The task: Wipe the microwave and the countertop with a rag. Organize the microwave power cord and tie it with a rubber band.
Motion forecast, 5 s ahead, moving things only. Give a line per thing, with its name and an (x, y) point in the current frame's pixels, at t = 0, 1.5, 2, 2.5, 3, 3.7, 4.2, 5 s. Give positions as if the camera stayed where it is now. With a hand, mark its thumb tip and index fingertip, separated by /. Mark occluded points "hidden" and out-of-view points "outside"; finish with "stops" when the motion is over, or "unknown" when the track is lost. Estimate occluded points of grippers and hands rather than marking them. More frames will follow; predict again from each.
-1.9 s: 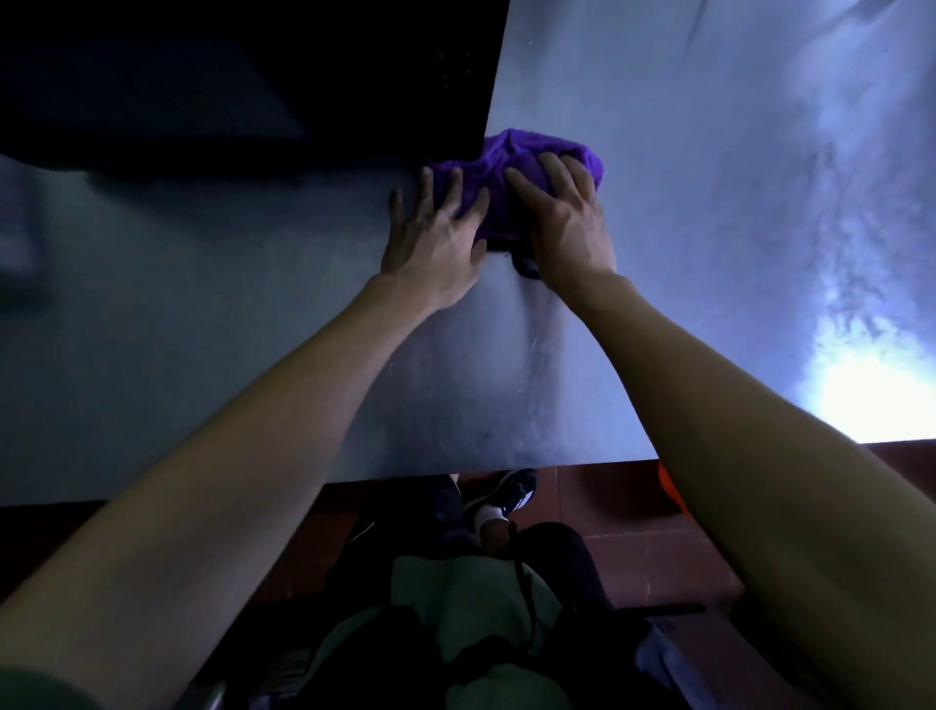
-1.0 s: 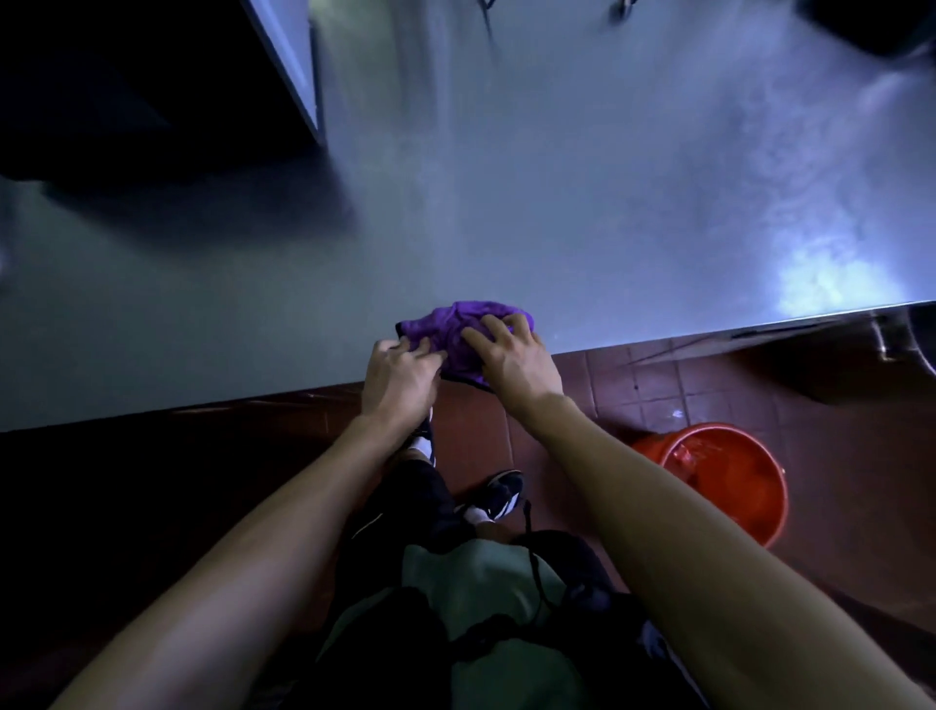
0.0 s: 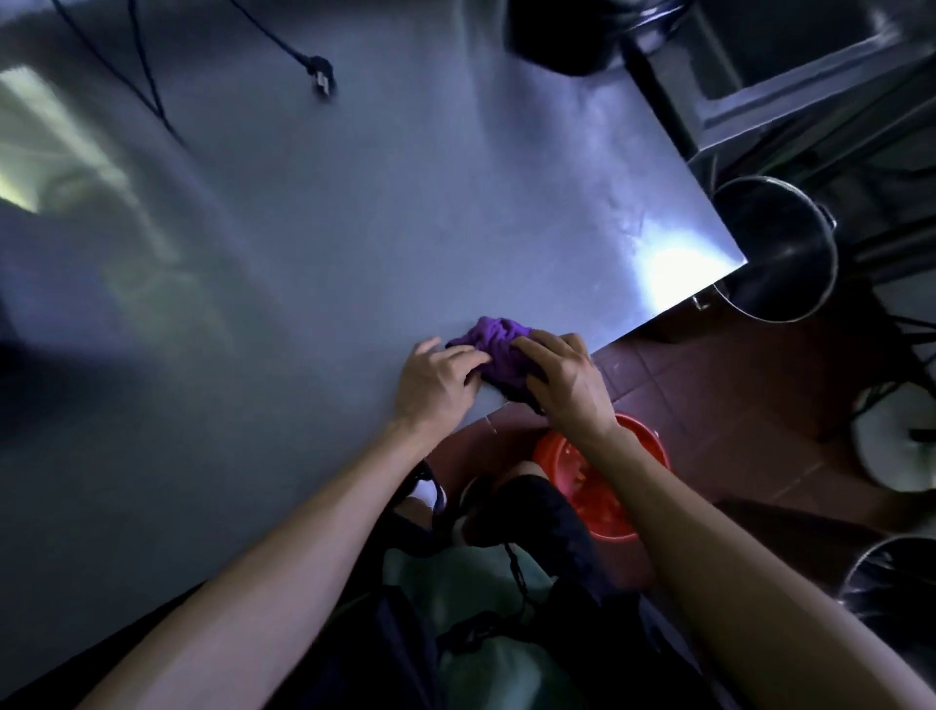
purple rag: (497, 354) (660, 251) stops
black power cord: (158, 108) (158, 108) (158, 108) (158, 108) (158, 108) (170, 195) (100, 245) outside
left hand: (472, 378)/(482, 360) (594, 250)/(590, 238) (387, 267)/(380, 253) (204, 280)/(202, 264) (150, 260)/(151, 250) (131, 238)/(128, 231) (52, 240)/(82, 238) outside
right hand: (540, 379)/(521, 347) (641, 229)/(624, 211) (459, 238)/(440, 225) (279, 224)/(267, 208) (144, 91)/(171, 67) (144, 106)/(147, 129) (27, 120)/(37, 151) outside

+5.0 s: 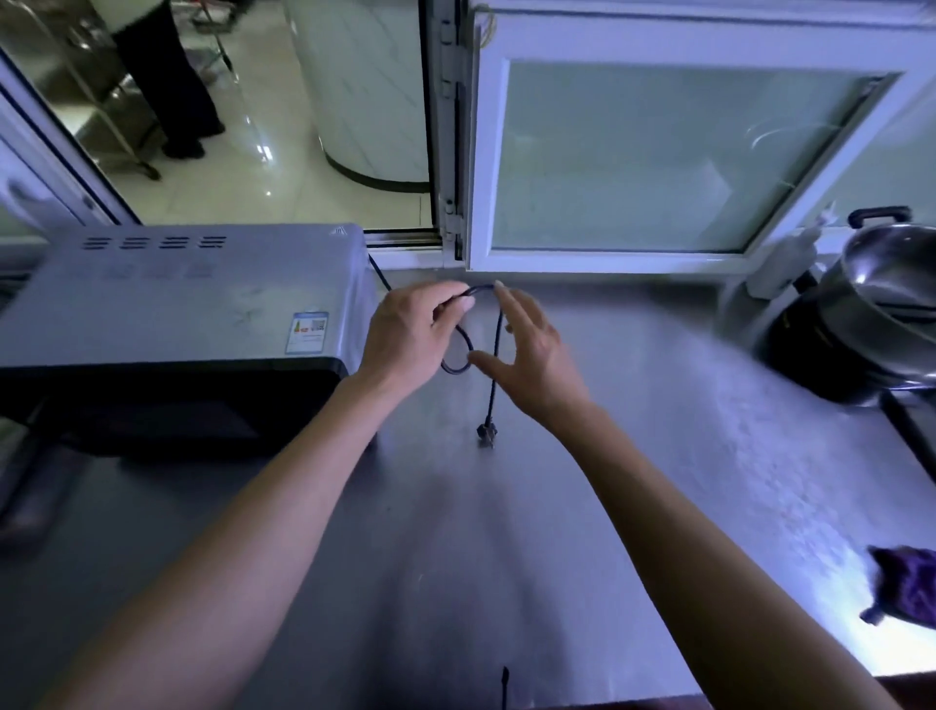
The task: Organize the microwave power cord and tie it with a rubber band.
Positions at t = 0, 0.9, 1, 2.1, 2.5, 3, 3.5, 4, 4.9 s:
black power cord: (471, 293) (482, 240) (479, 233) (521, 219) (514, 245) (499, 281) (485, 280) (477, 285) (464, 290)
left hand: (468, 294)/(463, 302) (460, 216)/(467, 221) (432, 241)/(435, 228) (504, 263)/(497, 239) (487, 265)/(486, 267) (497, 282)/(493, 285) (483, 266)/(472, 283) (473, 291)/(477, 274) (465, 290)/(448, 313)
right hand: (474, 356)/(499, 285) (478, 252)/(494, 217) (471, 242)/(491, 206) (552, 155)/(555, 167) (571, 198)/(573, 214) (522, 277)/(520, 230) (512, 295)/(523, 245) (521, 275)/(524, 271) (499, 310)/(508, 238)

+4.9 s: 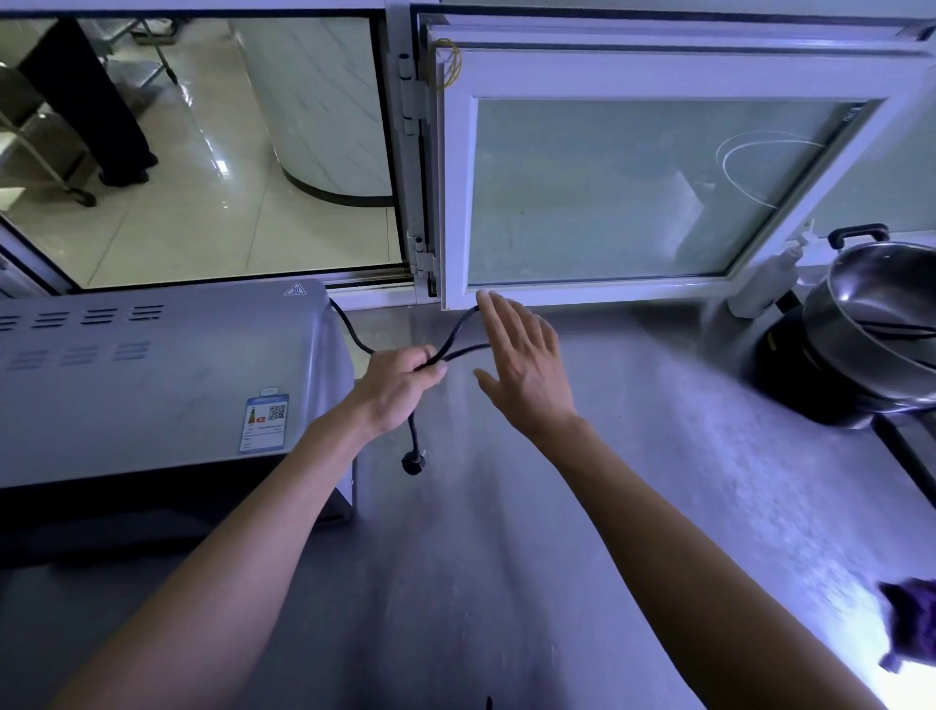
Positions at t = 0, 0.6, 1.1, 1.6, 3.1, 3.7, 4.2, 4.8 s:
black power cord: (443, 351) (436, 362) (445, 343) (452, 304) (422, 332) (411, 330) (417, 326) (432, 318)
left hand: (445, 361)/(428, 387) (460, 386)/(426, 389) (439, 356)/(435, 363) (416, 344)/(415, 339) (425, 361)/(416, 384) (426, 349)/(421, 380) (419, 342)/(422, 372) (418, 341)/(416, 365)
right hand: (484, 374)/(490, 297) (468, 359)/(470, 321) (485, 350)/(487, 349) (490, 315)/(487, 322) (448, 313)/(453, 312) (447, 268)/(455, 308) (454, 284)/(446, 298) (459, 319)/(451, 303)

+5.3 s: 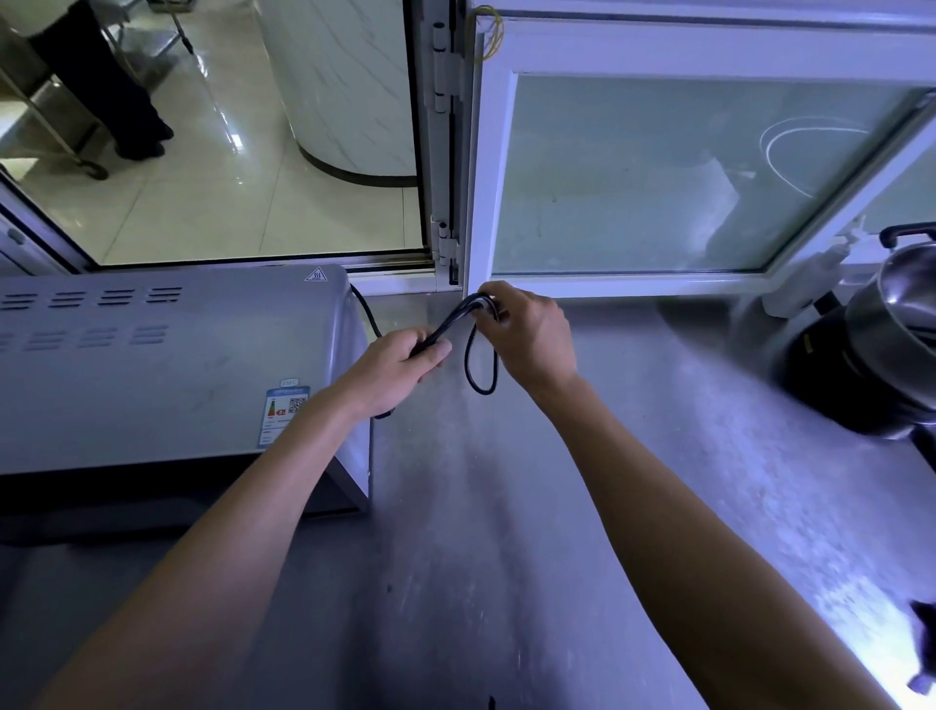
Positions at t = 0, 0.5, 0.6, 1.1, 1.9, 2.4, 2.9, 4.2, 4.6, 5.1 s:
black power cord: (462, 313) (474, 314) (475, 309) (461, 298) (439, 279) (426, 177) (411, 116) (434, 274) (430, 283) (441, 299)
yellow rubber band: (490, 31) (490, 31) (490, 31) (490, 31) (490, 31) (490, 31) hidden (539, 316) (541, 344) (529, 330)
left hand: (444, 342)/(435, 367) (452, 339)/(449, 358) (450, 333)/(451, 348) (463, 337)/(448, 308) (431, 305)/(433, 332) (420, 203)/(432, 240) (411, 140)/(421, 180) (438, 293)/(437, 332) (431, 308)/(431, 341) (436, 322)/(428, 357)
right hand: (480, 308)/(482, 301) (511, 308)/(512, 318) (514, 300)/(512, 312) (499, 270)/(489, 276) (479, 233)/(476, 241) (486, 147)/(479, 148) (498, 24)/(500, 24) (545, 311)/(545, 323) (550, 334)/(546, 348) (529, 338)/(528, 318)

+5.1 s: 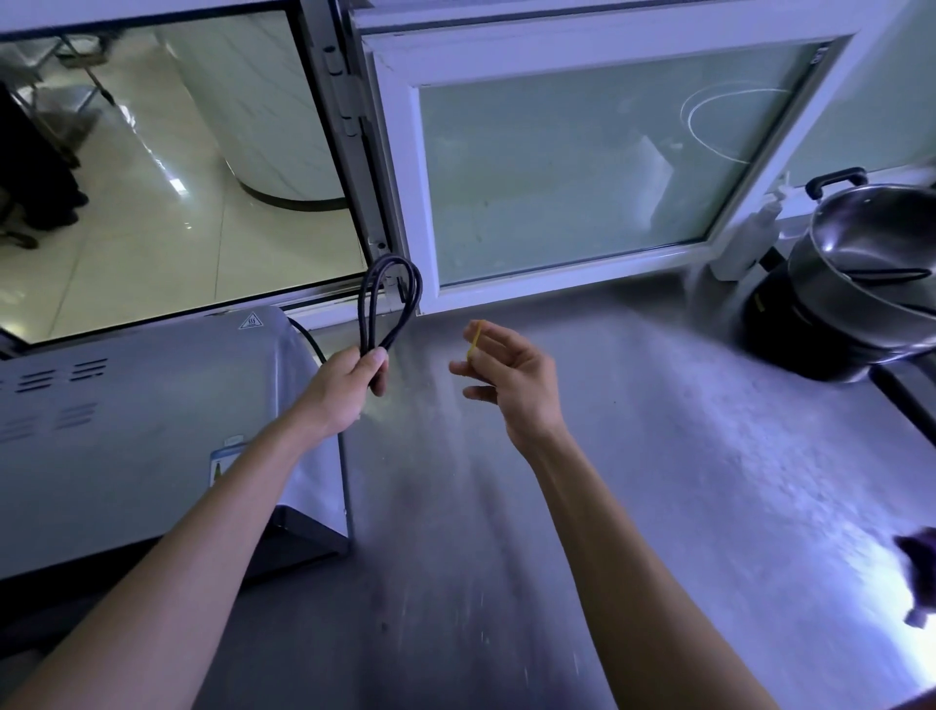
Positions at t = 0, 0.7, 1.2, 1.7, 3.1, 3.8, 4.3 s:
black power cord: (382, 325) (390, 341) (394, 345) (393, 343) (385, 336) (372, 330) (382, 329)
yellow rubber band: (474, 343) (407, 299) (393, 329) (407, 335) (392, 366) (392, 370) (414, 366)
right hand: (475, 351)/(471, 330) (401, 314)/(411, 260) (395, 331)/(406, 312) (394, 323)/(403, 324) (399, 406)/(389, 389) (404, 404)/(409, 411) (465, 353)/(420, 369)

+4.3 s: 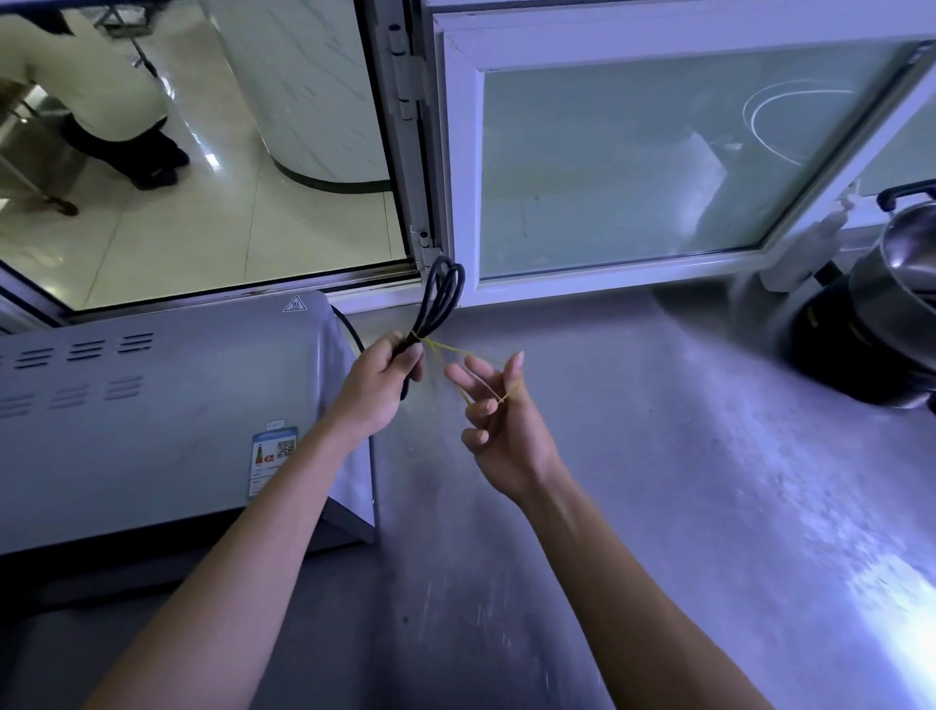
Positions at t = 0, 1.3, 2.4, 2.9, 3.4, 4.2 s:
black power cord: (427, 322) (464, 398) (461, 394) (469, 383) (462, 375) (441, 383)
yellow rubber band: (461, 363) (480, 402) (464, 394) (472, 383) (466, 375) hidden
left hand: (421, 342)/(416, 368) (408, 373)/(436, 383) (430, 383)/(445, 387) (457, 383)/(458, 380) (446, 374)/(454, 362) (425, 401)/(437, 375)
right hand: (514, 353)/(465, 366) (512, 365)/(471, 405) (489, 390)/(482, 402) (497, 382)/(489, 381) (488, 398)/(489, 365) (490, 400)/(491, 383)

